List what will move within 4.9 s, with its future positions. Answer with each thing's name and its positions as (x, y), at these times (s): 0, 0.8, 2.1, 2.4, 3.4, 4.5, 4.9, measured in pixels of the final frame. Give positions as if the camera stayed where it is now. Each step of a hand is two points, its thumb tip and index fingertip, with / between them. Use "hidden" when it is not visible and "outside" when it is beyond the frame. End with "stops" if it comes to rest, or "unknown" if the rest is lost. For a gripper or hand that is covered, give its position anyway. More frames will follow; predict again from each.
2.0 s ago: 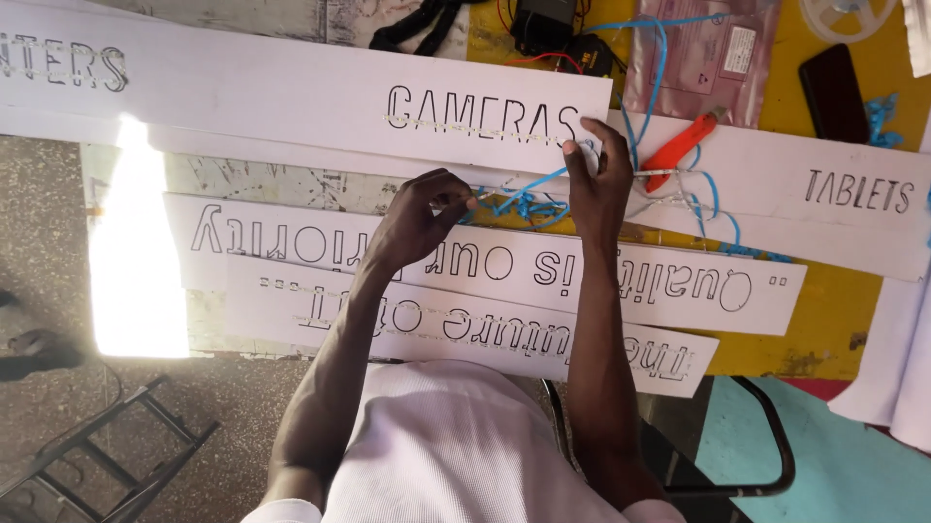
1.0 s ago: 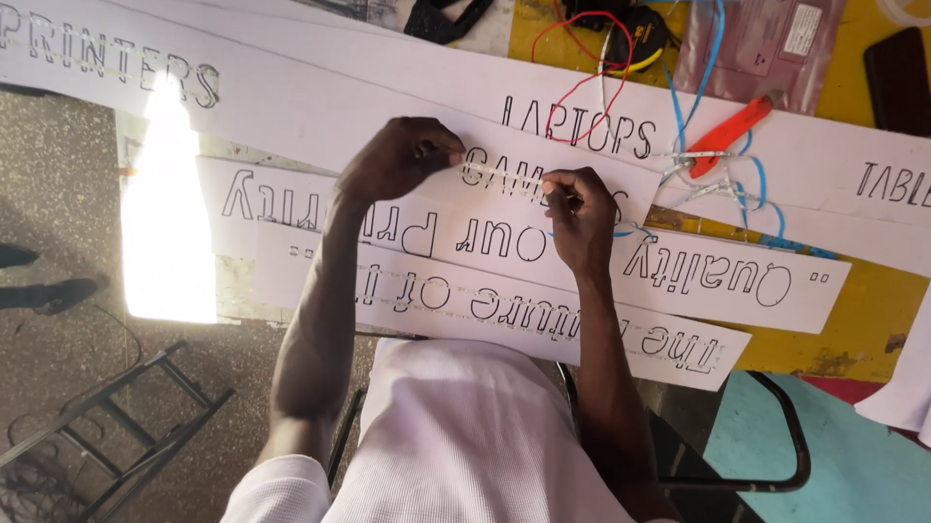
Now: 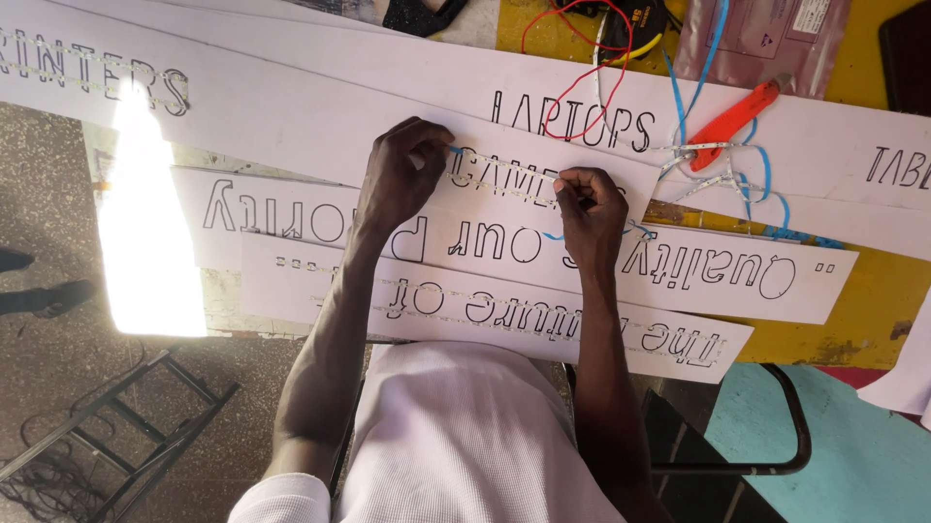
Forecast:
LED strip with blue backing: (509, 164) (506, 165) (502, 169) (503, 176) (505, 165) (526, 165) (531, 170)
left hand: (444, 152)/(454, 141) (459, 146)/(441, 138) (446, 156)/(451, 153) (447, 156)/(445, 157) (439, 148)/(438, 151) (503, 200)/(509, 160) (508, 203)/(511, 162)
right hand: (562, 182)/(564, 177) (553, 177)/(553, 172) (553, 182)/(556, 180) (551, 188)/(555, 185) (554, 178)/(555, 181) (559, 171)/(554, 160) (566, 207)/(553, 179)

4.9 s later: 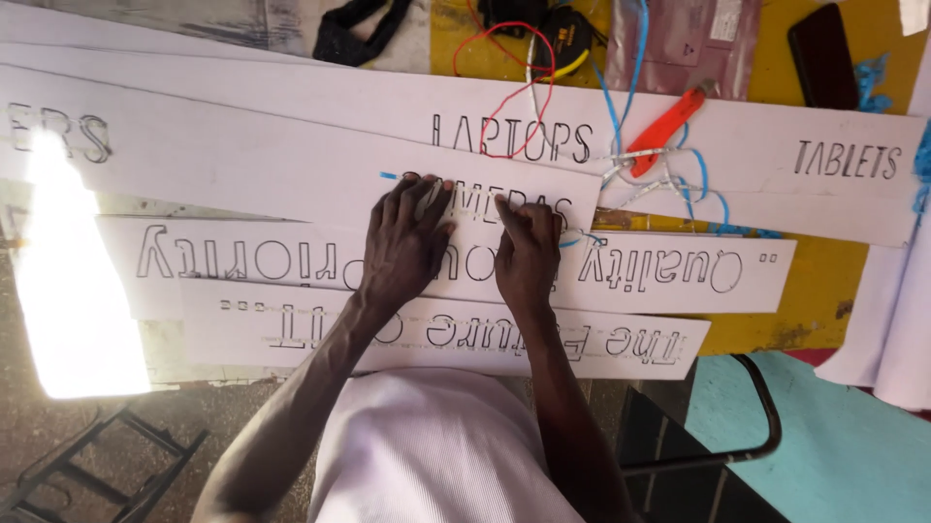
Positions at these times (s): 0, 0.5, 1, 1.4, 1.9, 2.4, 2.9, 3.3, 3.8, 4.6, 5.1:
white PRINTERS / CAMERAS sign board: (233, 163) (233, 163) (233, 163) (233, 163) (44, 130) (52, 133) (44, 138) stops
LED strip with blue backing: (474, 192) (493, 194) (496, 208) (498, 209) (383, 220) (411, 229) (420, 231) (411, 234) (413, 225) stops
left hand: (455, 225)/(453, 185) (473, 235)/(466, 191) (521, 269)/(526, 232) (511, 253)/(518, 227) (376, 226)/(366, 227) (400, 225)/(393, 226) (388, 230)/(394, 227) (404, 228)/(395, 222) (408, 232)/(404, 229) stops
right hand: (513, 225)/(496, 199) (528, 222)/(522, 190) (563, 235)/(569, 216) (566, 230)/(575, 224) (453, 252)/(447, 245) (429, 245)/(432, 242) (681, 228)/(685, 223) (428, 249)/(429, 226) (424, 224)/(421, 225) (428, 217)/(420, 215) (428, 218)/(419, 216)

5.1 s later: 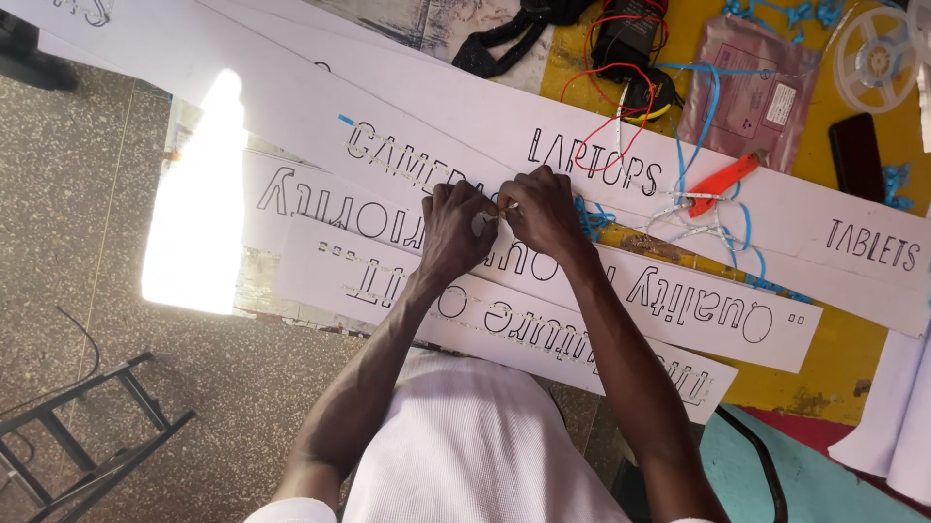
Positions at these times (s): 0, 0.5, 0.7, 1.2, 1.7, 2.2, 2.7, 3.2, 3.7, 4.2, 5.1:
white PRINTERS / CAMERAS sign board: (233, 76) (233, 76) (226, 76) (257, 82) (408, 133) (899, 151) (705, 272) (655, 255) (650, 268) (656, 274) (661, 284)
LED strip with blue backing: (496, 214) (491, 219) (444, 185) (473, 204) (542, 269) (595, 258) (524, 247) (458, 291) (454, 283) (445, 277) (442, 264)
left hand: (494, 227)/(491, 219) (495, 227)/(486, 205) (493, 234)/(482, 210) (451, 242)/(397, 230) (520, 300)/(477, 262) (554, 258)/(563, 226) (472, 276)/(460, 258) (411, 245)/(404, 240) (427, 239)/(400, 209) (430, 250)/(416, 229) (430, 272)/(426, 268)
right hand: (510, 217)/(505, 212) (503, 216)/(504, 159) (497, 222)/(503, 165) (544, 215)/(535, 205) (592, 304)/(586, 292) (562, 282)/(560, 262) (527, 267)/(523, 256) (459, 308)/(456, 293) (468, 323)/(464, 291) (431, 292)/(438, 290) (448, 266)/(455, 269)

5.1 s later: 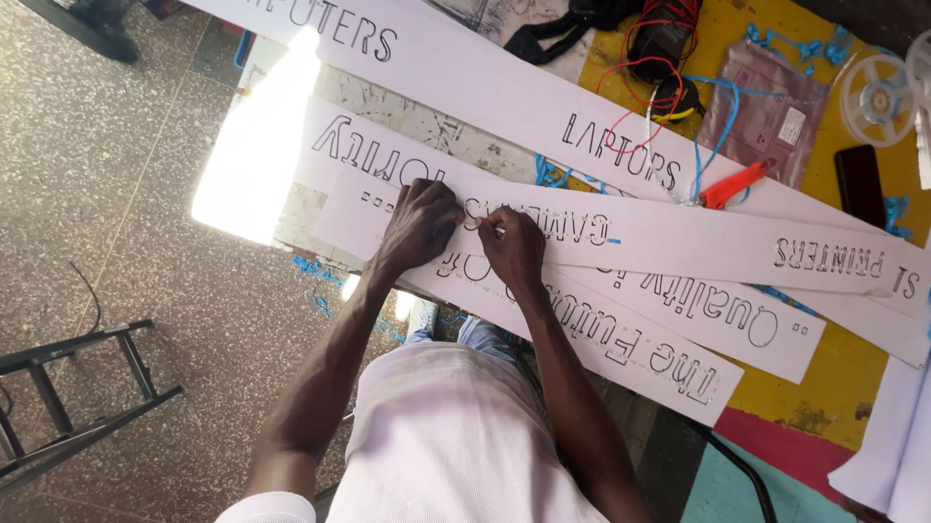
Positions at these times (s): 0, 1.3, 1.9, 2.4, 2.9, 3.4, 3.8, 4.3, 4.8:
white PRINTERS / CAMERAS sign board: (684, 241) (695, 239) (686, 216) (664, 211) stops
LED strip with blue backing: (474, 219) (504, 242) (490, 226) (478, 211) (476, 211) (471, 213) (471, 211) (488, 208) (488, 208)
left hand: (463, 225)/(459, 221) (462, 220)/(489, 167) (448, 193)/(444, 135) (432, 194)/(432, 143) (434, 194)/(435, 187) (432, 193)/(434, 189) (432, 198)/(438, 194) (471, 212)/(484, 203) (472, 211)/(485, 201)
right hand: (480, 222)/(485, 227) (525, 260)/(525, 244) (557, 291)/(550, 271) (493, 231)/(497, 208) (508, 212)/(508, 209) (502, 207)/(508, 212) stops

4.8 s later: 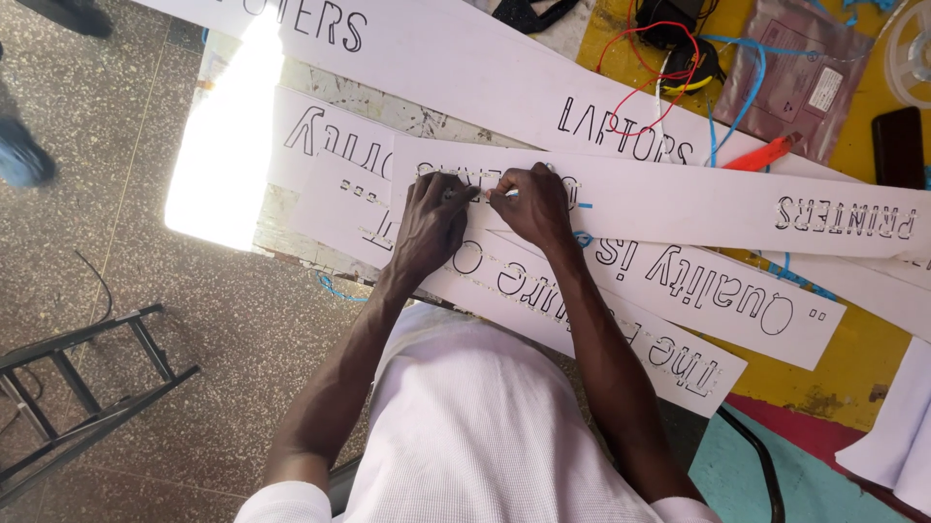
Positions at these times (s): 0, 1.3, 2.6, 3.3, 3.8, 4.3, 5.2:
LED strip with blue backing: (484, 193) (570, 205) stops
orange utility knife: (762, 154) (762, 154) (930, 286) (881, 291) (871, 284) (836, 275) (778, 250)
left hand: (463, 206)/(476, 195) (707, 229)/(683, 231) outside outside (923, 167)/(904, 191) (878, 225)/(866, 216) (642, 178)/(634, 177)
right hand: (496, 198)/(502, 201) (702, 283)/(706, 269) outside/(903, 269) (871, 301)/(844, 276) (866, 296)/(839, 271) (831, 288)/(807, 265) (777, 265)/(757, 247)

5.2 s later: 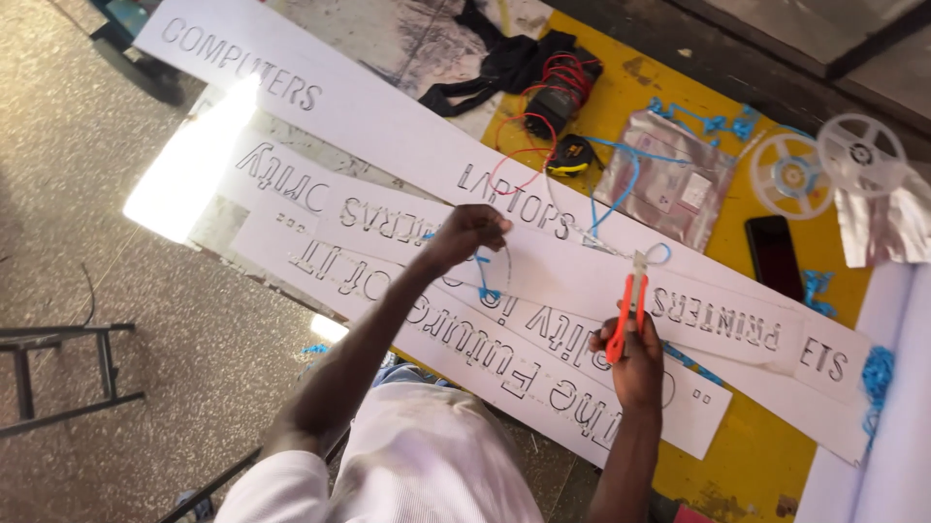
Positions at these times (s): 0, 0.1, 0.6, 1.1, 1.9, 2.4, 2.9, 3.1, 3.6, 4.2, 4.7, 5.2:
LED strip with blue backing: (429, 237) (429, 237) (429, 237) (423, 224) (425, 222) (438, 214) (417, 211) (413, 209) stops
orange utility knife: (630, 308) (613, 306) (407, 277) (394, 244) (394, 206) (401, 198) (389, 232) (388, 239) stops
left hand: (508, 227)/(506, 228) (466, 211)/(467, 231) (388, 230)/(383, 218) (382, 234)/(389, 230) (381, 232)/(383, 231) (381, 231)/(380, 232) (379, 228)/(378, 227) stops
right hand: (630, 322)/(619, 307) (609, 323)/(605, 306) (400, 287)/(414, 273) (388, 254)/(410, 246) (384, 228)/(397, 214) (398, 223)/(412, 208) (389, 250)/(409, 238) (394, 260)/(408, 247) (394, 264)/(405, 248) (395, 266)/(406, 250) (395, 267)/(407, 257) (401, 271)/(417, 266)

